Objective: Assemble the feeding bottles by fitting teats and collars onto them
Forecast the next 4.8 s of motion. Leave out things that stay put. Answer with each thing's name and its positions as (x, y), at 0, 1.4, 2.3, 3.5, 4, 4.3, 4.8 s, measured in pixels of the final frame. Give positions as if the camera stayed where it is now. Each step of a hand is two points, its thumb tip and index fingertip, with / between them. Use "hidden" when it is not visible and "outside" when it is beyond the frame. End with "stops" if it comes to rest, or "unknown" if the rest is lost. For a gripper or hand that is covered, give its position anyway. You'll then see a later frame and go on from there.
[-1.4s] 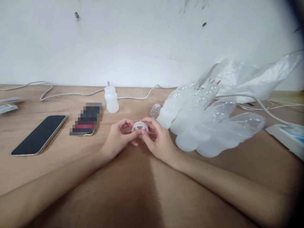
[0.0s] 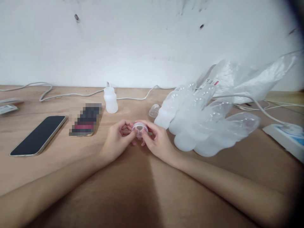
frosted white feeding bottle: (111, 100) (111, 100) (111, 100) (118, 128) (121, 128) (124, 128) (125, 128)
clear collar with teat: (140, 129) (140, 130) (138, 124) (137, 128) (142, 123) (148, 121) (147, 120)
left hand: (141, 130)/(135, 129) (139, 131)/(136, 130) (133, 123)/(131, 118) (125, 124)/(127, 114) (126, 128)/(124, 114) (128, 136)/(124, 118) (128, 136)/(128, 120)
right hand: (140, 131)/(134, 123) (141, 131)/(133, 124) (142, 122)/(136, 113) (138, 136)/(134, 123) (143, 128)/(140, 116) (149, 126)/(148, 114) (149, 125)/(150, 116)

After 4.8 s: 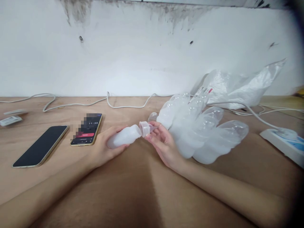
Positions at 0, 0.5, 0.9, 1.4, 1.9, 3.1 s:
clear collar with teat: (146, 129) (144, 132) (144, 132) (145, 138) (146, 138) (143, 134)
left hand: (128, 145)/(128, 129) (127, 146)/(129, 129) (127, 147)/(124, 134) (127, 149)/(129, 136) (128, 149)/(129, 136) (129, 146)/(127, 132)
right hand: (147, 134)/(149, 125) (143, 139)/(142, 125) (143, 139)/(142, 127) (141, 137)/(147, 139) (150, 132)/(143, 148) (144, 137)/(141, 128)

